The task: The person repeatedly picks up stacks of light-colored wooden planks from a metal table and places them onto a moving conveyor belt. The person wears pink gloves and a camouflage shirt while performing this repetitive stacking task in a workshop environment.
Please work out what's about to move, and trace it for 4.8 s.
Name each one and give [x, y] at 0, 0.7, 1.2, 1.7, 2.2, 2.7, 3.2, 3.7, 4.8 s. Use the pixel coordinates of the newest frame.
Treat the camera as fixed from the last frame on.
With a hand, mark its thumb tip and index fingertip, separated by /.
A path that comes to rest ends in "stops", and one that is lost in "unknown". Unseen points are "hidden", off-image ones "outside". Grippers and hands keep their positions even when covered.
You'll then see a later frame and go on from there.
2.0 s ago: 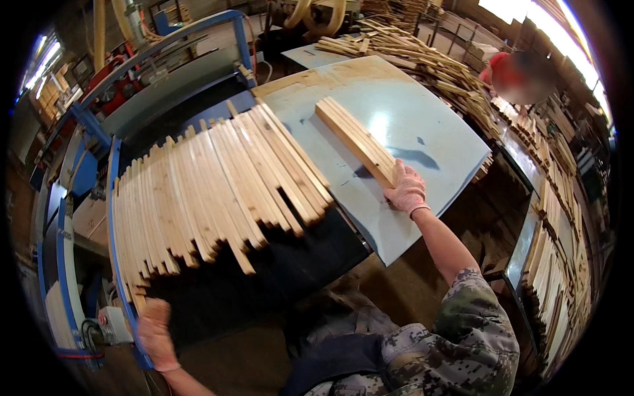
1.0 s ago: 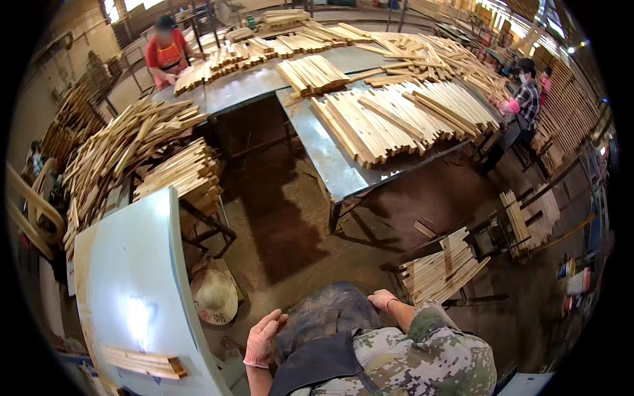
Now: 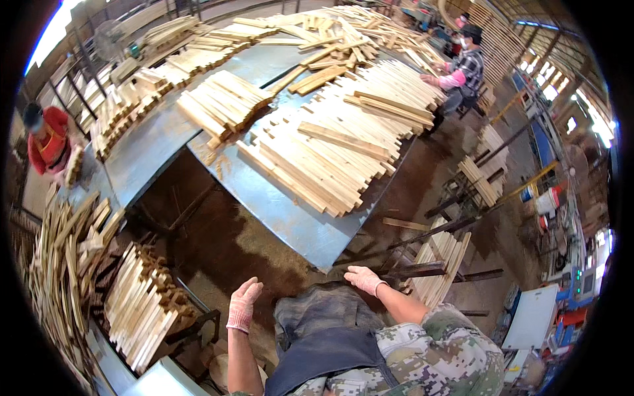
loose wooden plank: [344, 141] [342, 148] [452, 169] [442, 254] [416, 265] hidden hidden hidden hidden
wide batch of wooden planks: [305, 164] [305, 164] [305, 164] [305, 164] [305, 164] [305, 164] [324, 157] [313, 158] [347, 197]
left hand: [258, 286]/[258, 280] [322, 267]/[322, 273] [329, 238]/[323, 243] [326, 252]/[319, 256] [333, 232]/[323, 239] [319, 202]/[310, 206] [329, 197]/[312, 199] [295, 195]/[281, 197] [324, 223]/[310, 230]
right hand: [346, 275]/[349, 269] [342, 155]/[344, 141] [456, 184]/[448, 186] [439, 266]/[439, 270] [413, 279]/[411, 281] [396, 174]/[398, 172] [390, 156]/[394, 162] [381, 175]/[384, 175] [392, 191]/[386, 193]

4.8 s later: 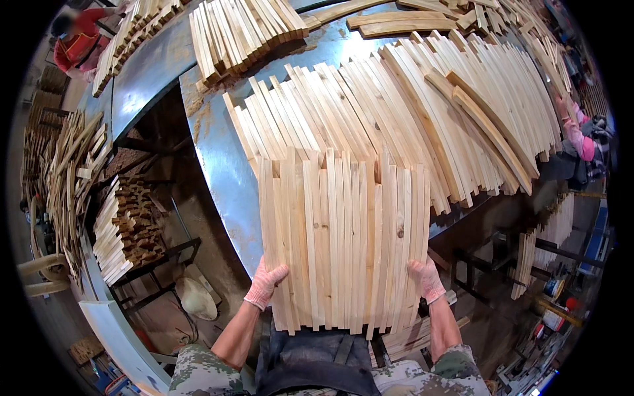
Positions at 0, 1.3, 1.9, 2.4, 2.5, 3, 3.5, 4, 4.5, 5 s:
wide batch of wooden planks: [344, 243] [132, 341] [133, 368] [129, 361] [129, 367] [137, 394] [128, 386] [116, 377] hidden hidden
left hand: [287, 265]/[279, 250] [162, 367]/[155, 350] [152, 380]/[165, 378] [143, 383]/[150, 392] [155, 392]/outside outside outside [128, 338]/[129, 327] [140, 254]/[147, 243] [128, 170]/[137, 165]
right hand: [412, 261]/[408, 249] [164, 299]/[166, 276] [115, 324]/[114, 314] [109, 324]/[108, 319] [111, 332]/[110, 327] [121, 355]/[121, 345] [135, 357]/[134, 346] [189, 288]/[197, 286] [223, 240]/[226, 244] [190, 177]/[202, 179]

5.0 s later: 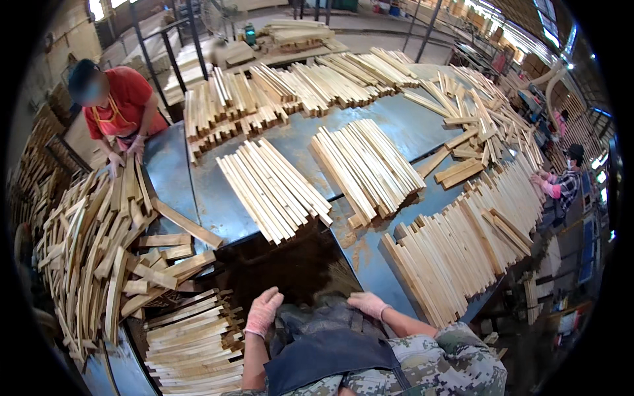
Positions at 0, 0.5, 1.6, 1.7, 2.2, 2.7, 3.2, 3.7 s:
small bundle of wooden planks: [274, 84] [274, 84] [270, 78] [270, 79] [280, 87] [339, 114] [394, 164] [386, 161]
left hand: [282, 296]/[278, 289] [278, 253]/[276, 252] [261, 202]/[251, 204] [261, 202]/[251, 205] [256, 204]/[246, 206] [252, 202]/[244, 204] [257, 196]/[249, 197] [261, 192]/[251, 195]
right hand: [350, 300]/[351, 300] [314, 231]/[315, 228] [278, 100]/[288, 86] [280, 99]/[288, 87] [288, 117]/[298, 107] [339, 157]/[351, 160] [358, 197]/[389, 201] [352, 194]/[383, 199]

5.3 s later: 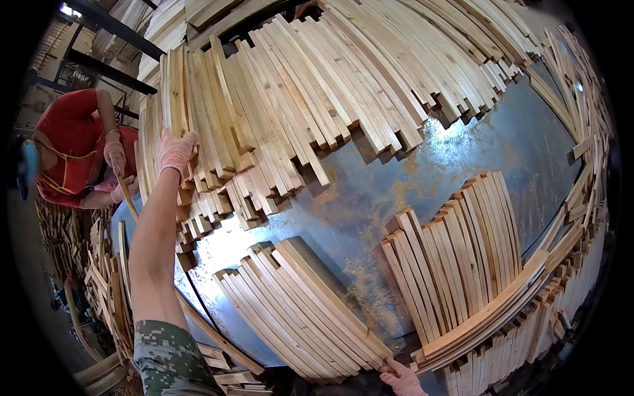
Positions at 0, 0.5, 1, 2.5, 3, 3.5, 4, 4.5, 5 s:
small bundle of wooden planks: [176, 109] [185, 112] [181, 112] [317, 148] [482, 268] [479, 270] [481, 277] [482, 272] [481, 257]
single wooden plank: hidden hidden [195, 90] [408, 189] [481, 302] [486, 308] [490, 309] [487, 307] [484, 305]
left hand: [189, 135]/[173, 135] [206, 129]/[177, 124] [207, 138]/[173, 128] [317, 256]/[302, 226] [434, 324]/[432, 298] [425, 327]/[429, 292] [464, 319]/[469, 275] [461, 313]/[473, 271] [453, 310]/[475, 274]
right hand: [384, 375]/[388, 361] [384, 371]/[375, 366] [278, 230]/[278, 203] [375, 290]/[380, 276] [417, 343]/[439, 337] [431, 356]/[449, 341] [465, 326]/[466, 328] [461, 324]/[471, 324] [461, 323]/[468, 323]

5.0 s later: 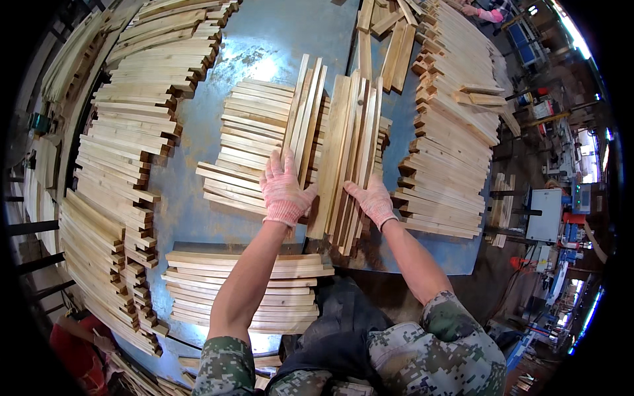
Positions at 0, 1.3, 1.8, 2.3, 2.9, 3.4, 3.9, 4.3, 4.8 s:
small bundle of wooden planks: [361, 160] [358, 161] [356, 162] [361, 163] [337, 171] [337, 171] hidden hidden hidden
small bundle of wooden planks: [300, 134] [298, 146] [297, 141] [321, 156] [306, 168] [306, 168] hidden hidden hidden
single wooden plank: [331, 156] [328, 158] [327, 157] [339, 164] [322, 167] [322, 167] hidden hidden hidden
medium batch of wooden planks: [244, 292] [244, 292] [244, 292] [244, 292] [244, 292] [241, 280] [230, 296] [260, 393] outside
left hand: [310, 185]/[285, 149] [317, 229]/[323, 245] [303, 180]/[267, 155] [333, 187]/[303, 159] [232, 298]/[206, 306] [260, 301]/[245, 311] [254, 325]/[240, 331] outside outside
right hand: [346, 186]/[365, 181] [347, 185]/[365, 176] [346, 186]/[367, 178] [355, 187]/[365, 177] [266, 232]/[267, 218] [232, 254]/[247, 234] [216, 255]/[224, 250] [228, 373]/[234, 364] outside

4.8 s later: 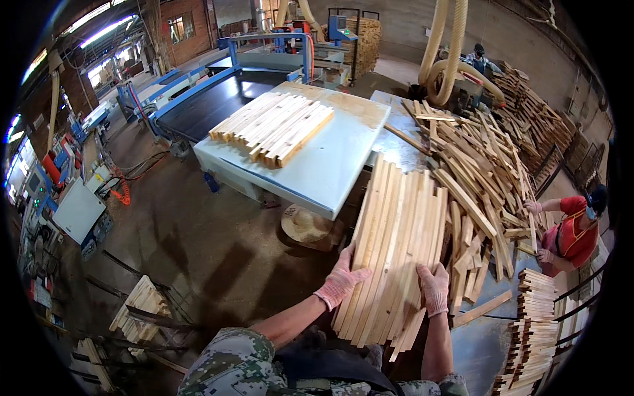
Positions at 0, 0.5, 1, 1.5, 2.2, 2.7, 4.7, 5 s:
narrow bundle of wooden planks: [241, 114] [241, 114] [241, 114] [242, 108] [215, 103] [188, 96] hidden hidden
wide batch of wooden planks: [275, 127] [275, 127] [275, 127] [279, 126] [240, 115] [211, 107] hidden hidden
medium batch of wooden planks: [393, 252] [324, 224] [336, 169] [331, 154] [279, 130] [240, 120] hidden hidden
left hand: [370, 270]/[357, 242] [304, 222]/[301, 212] [325, 156]/[310, 158] [243, 122]/[231, 114] [216, 112]/[212, 110] [194, 113]/[189, 110] [285, 237]/[281, 233] [323, 290]/[321, 287]
right hand: [422, 264]/[425, 269] [347, 223]/[358, 229] [353, 167]/[362, 173] [356, 161]/[366, 172] [306, 142]/[309, 147] [242, 116]/[247, 120] [203, 275]/[202, 276] [212, 330]/[204, 340]

